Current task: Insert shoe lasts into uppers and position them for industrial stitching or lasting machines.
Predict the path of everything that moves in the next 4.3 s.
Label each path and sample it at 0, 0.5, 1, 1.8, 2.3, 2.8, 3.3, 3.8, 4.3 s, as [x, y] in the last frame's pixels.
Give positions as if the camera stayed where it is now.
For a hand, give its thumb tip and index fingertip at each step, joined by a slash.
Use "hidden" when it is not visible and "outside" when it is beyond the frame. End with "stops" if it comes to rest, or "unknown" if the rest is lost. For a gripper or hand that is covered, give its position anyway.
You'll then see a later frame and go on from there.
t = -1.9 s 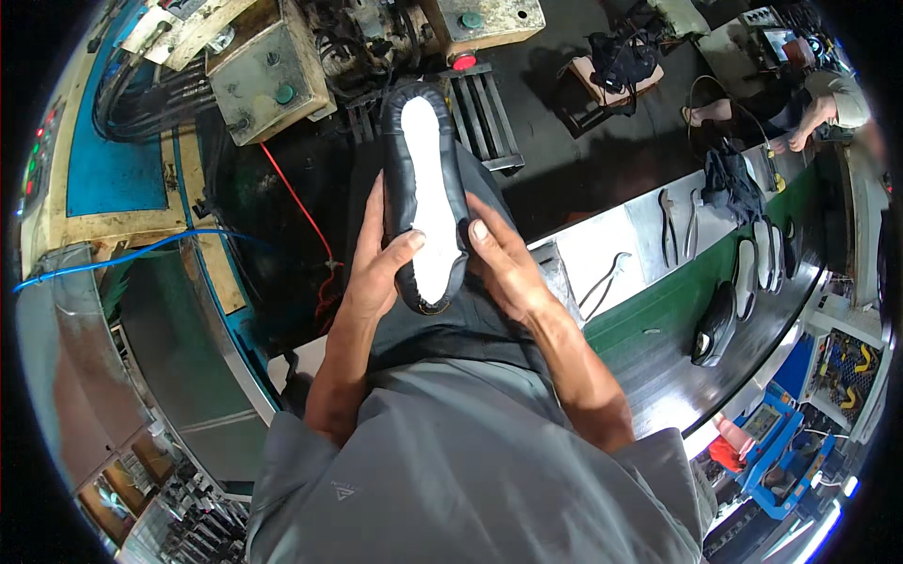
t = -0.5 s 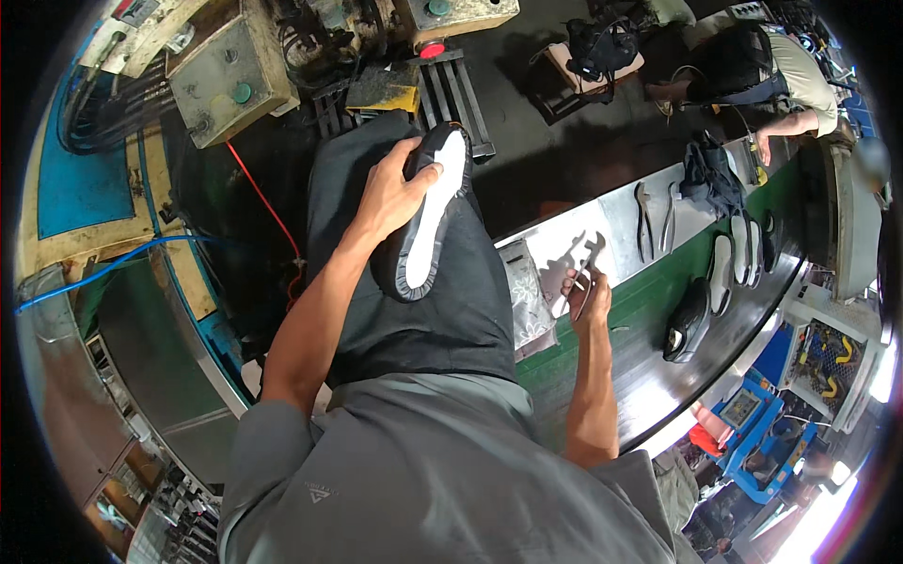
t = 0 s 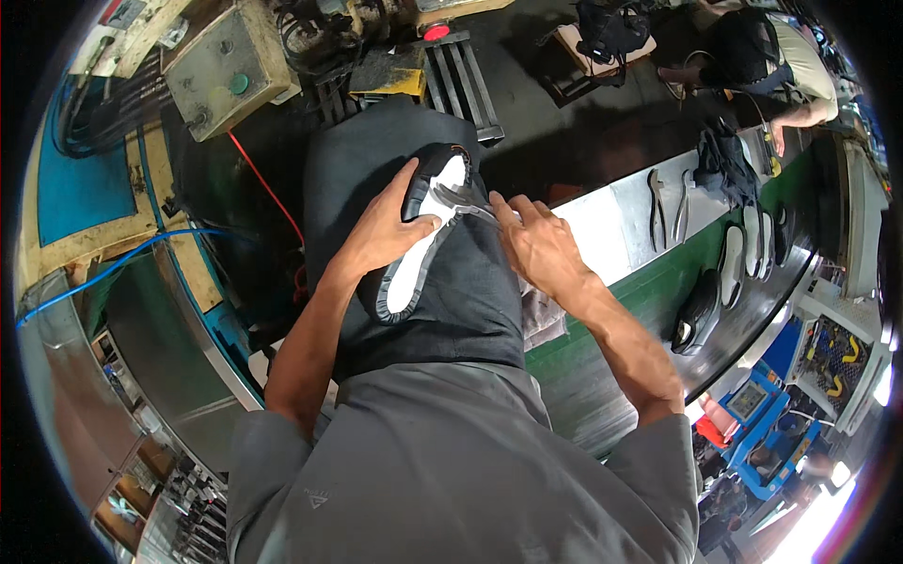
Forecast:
black shoe on last with white insole: [422, 235] [429, 232] [429, 240] [411, 245] [403, 245] [376, 254] [197, 322] [188, 356] [174, 356]
metal lasting pliers: [477, 210] [477, 223] [505, 190] [472, 199] [479, 191] [486, 139] [554, 186] [553, 188] [437, 181]
left hand: [436, 219]/[413, 161] [440, 218]/[423, 164] [437, 189]/[415, 174] [419, 258]/[412, 207] [416, 254]/[420, 202] [401, 239]/[408, 204] [204, 310]/[194, 301] [217, 363]/[213, 345] [210, 22]/[234, 14]
right hand: [508, 234]/[501, 199] [483, 244]/[497, 256] [497, 220]/[506, 235] [493, 228]/[505, 216] [500, 211]/[505, 202] [491, 169]/[503, 162] [534, 217]/[533, 220] [529, 217]/[529, 221] [426, 198]/[435, 207]

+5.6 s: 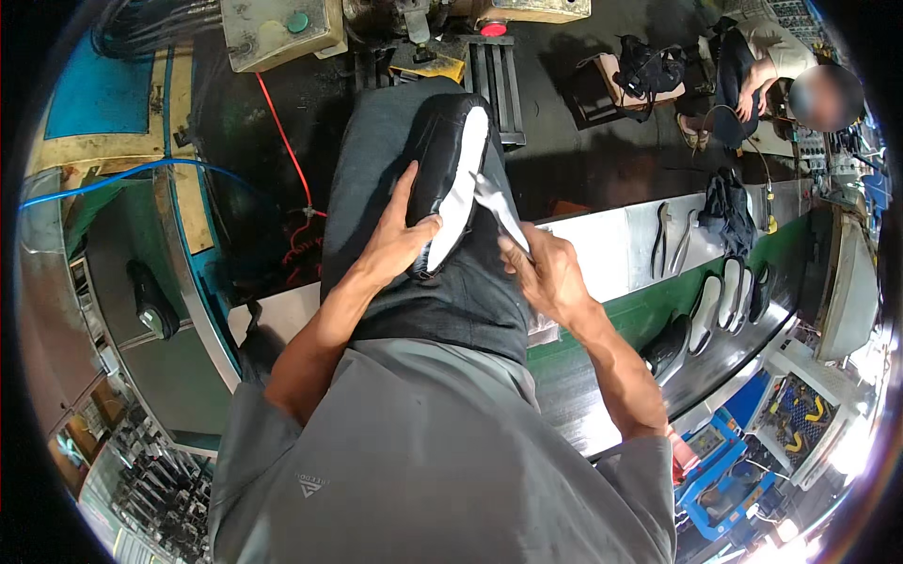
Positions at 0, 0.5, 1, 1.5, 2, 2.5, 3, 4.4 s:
black shoe on last with white insole: [450, 183] [392, 192] [468, 190] [465, 200] [472, 197] [470, 204] [434, 187] [128, 235]
metal lasting pliers: [502, 214] [541, 215] [548, 205] [518, 180] [529, 188] [532, 183] [527, 156] [598, 295]
left hand: [439, 222]/[416, 165] [356, 182]/[365, 80] [482, 174]/[466, 113] [469, 196]/[461, 135] [473, 185]/[469, 148] [478, 184]/[461, 155] [436, 209]/[432, 165] [266, 167]/[266, 138]
right hand: [504, 245]/[507, 244] [529, 243]/[528, 250] [547, 238]/[558, 201] [529, 214]/[535, 175] [513, 223]/[519, 259] [511, 197]/[525, 213] [521, 192]/[518, 221] [606, 282]/[614, 291]

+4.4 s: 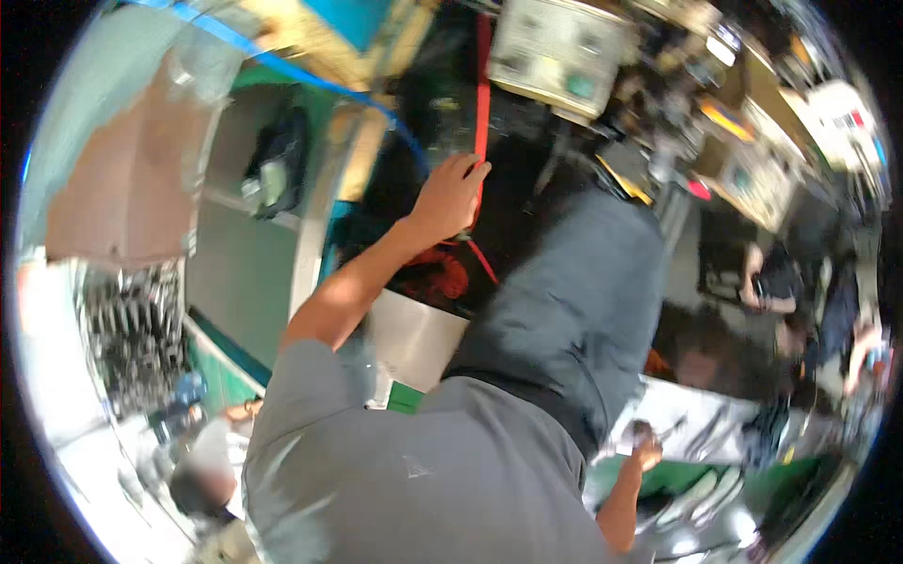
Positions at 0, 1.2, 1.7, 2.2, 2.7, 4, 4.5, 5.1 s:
black shoe upper on last with white insole: hidden [627, 493] [624, 496] [713, 413] [648, 369] [662, 379] [692, 391] [654, 375]
metal lasting pliers: [642, 437] [667, 421] stops
left hand: [465, 189]/[479, 163] [565, 220]/[584, 204] [605, 242]/[627, 229] [690, 398]/[699, 362] [593, 345]/[614, 287] [652, 311]/[674, 282] [651, 337]/[674, 303] [662, 308]/[671, 282]
right hand: [652, 428]/[652, 438] [651, 490]/[662, 503] [622, 487]/[614, 496] [660, 411]/[678, 390] [639, 375]/[627, 358] [624, 321]/[673, 288] [648, 358]/[686, 283] [647, 319]/[670, 282]

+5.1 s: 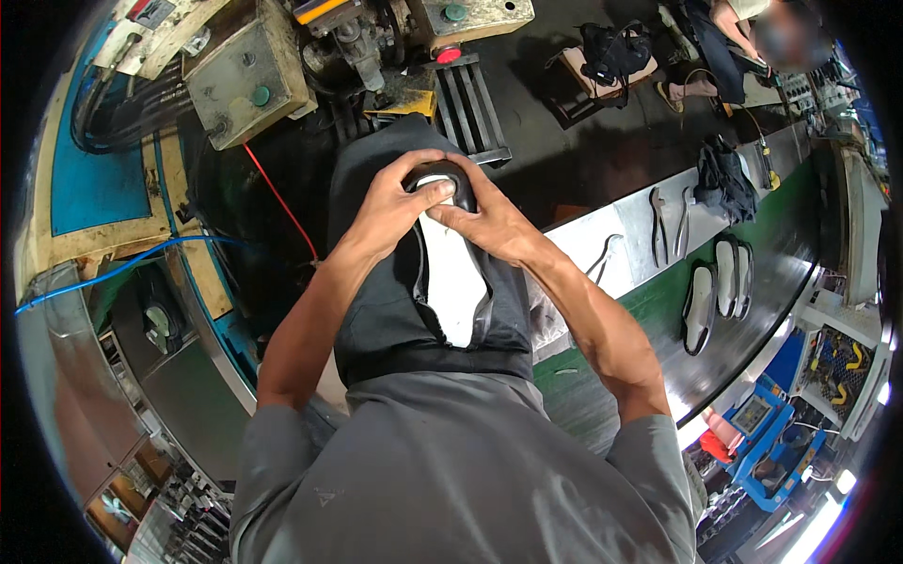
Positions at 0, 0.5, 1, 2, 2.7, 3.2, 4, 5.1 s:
black shoe upper on last with white insole: [450, 257] [449, 259] [459, 260] [458, 252] [461, 216] outside outside outside
left hand: [448, 187]/[446, 157] [432, 193]/[434, 170] [427, 209]/[426, 180] [440, 280]/[429, 237] [420, 152]/[422, 142] [376, 153]/[365, 139] [360, 162]/[352, 150] [361, 159]/[353, 145]
right hand: [432, 211]/[446, 159] [428, 210]/[449, 163] [441, 207]/[450, 167] [465, 293]/[505, 238] [464, 320]/[448, 272] [326, 22]/outside [357, 70]/[366, 37] [278, 25]/outside

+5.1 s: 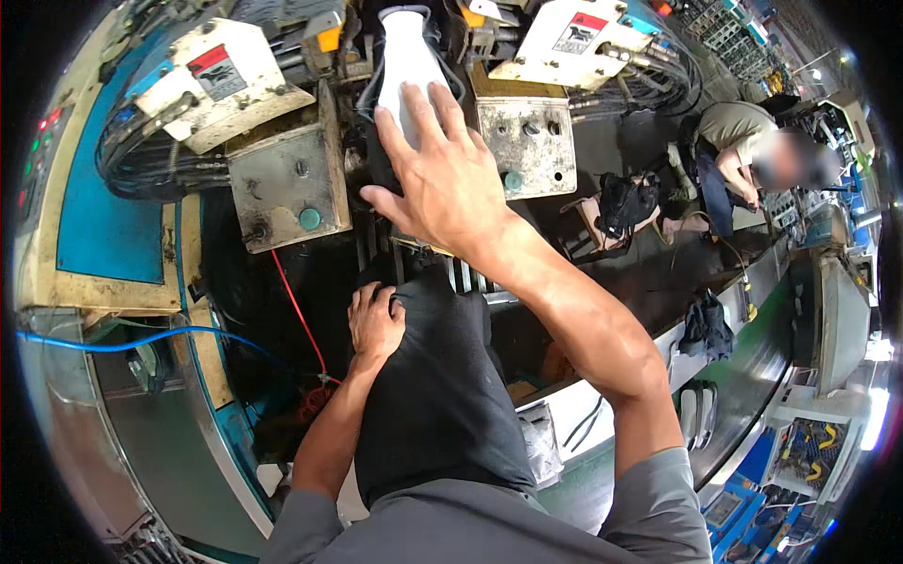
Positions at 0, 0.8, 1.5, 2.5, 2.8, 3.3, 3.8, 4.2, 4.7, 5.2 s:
black shoe upper on last with white insole: [412, 87] [403, 18] outside [397, 15] stops
black shoe upper on last with white insole: hidden hidden hidden [667, 449] [646, 464] [569, 417] [465, 450] [471, 448] [485, 450] [489, 436]
left hand: [396, 304]/[389, 287] [391, 305]/[385, 291] [391, 308]/[387, 293] [371, 299]/[378, 279] [486, 369]/[495, 346] [541, 392]/[529, 351] [446, 404]/[451, 355] [453, 398]/[456, 357] [458, 413]/[474, 370] [482, 361]/[486, 336]
right hand: [370, 186]/[389, 108] [359, 74]/[377, 28] [350, 52]/outside [633, 459]/[661, 446] [622, 457]/[631, 453] [573, 406]/[553, 385] [445, 423]/[472, 356] [450, 416]/[474, 364] [489, 433]/[490, 348] [474, 388]/[492, 334]

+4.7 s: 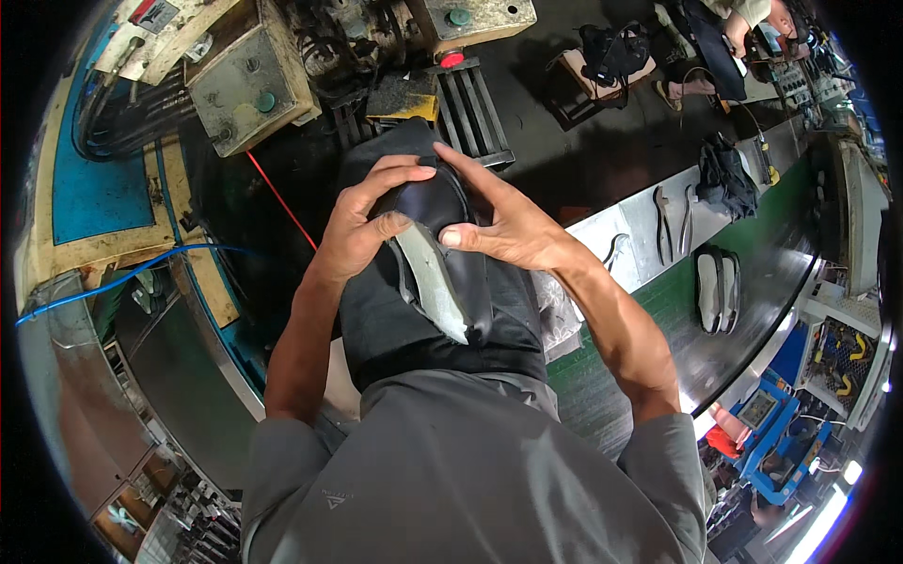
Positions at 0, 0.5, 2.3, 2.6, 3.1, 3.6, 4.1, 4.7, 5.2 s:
black shoe upper on last with white insole: outside outside outside outside outside [234, 57] [174, 180] [242, 204] [286, 167]
black shoe upper on last with white insole: [440, 257] [459, 257] [473, 216] [468, 216] [522, 137] outside outside outside outside
left hand: [411, 221]/[427, 174] [448, 180]/[453, 157] [438, 195]/[422, 163] [422, 157]/[429, 150] outside [198, 114]/[241, 74] [192, 284]/[238, 193] [263, 277]/[283, 214] [300, 238]/[327, 190]
right hand: [444, 235]/[445, 151] [442, 209]/[459, 153] [477, 309]/[462, 258] [478, 313]/[461, 268] [510, 252]/[511, 190] [334, 28]/outside [319, 25]/outside [292, 25]/outside outside

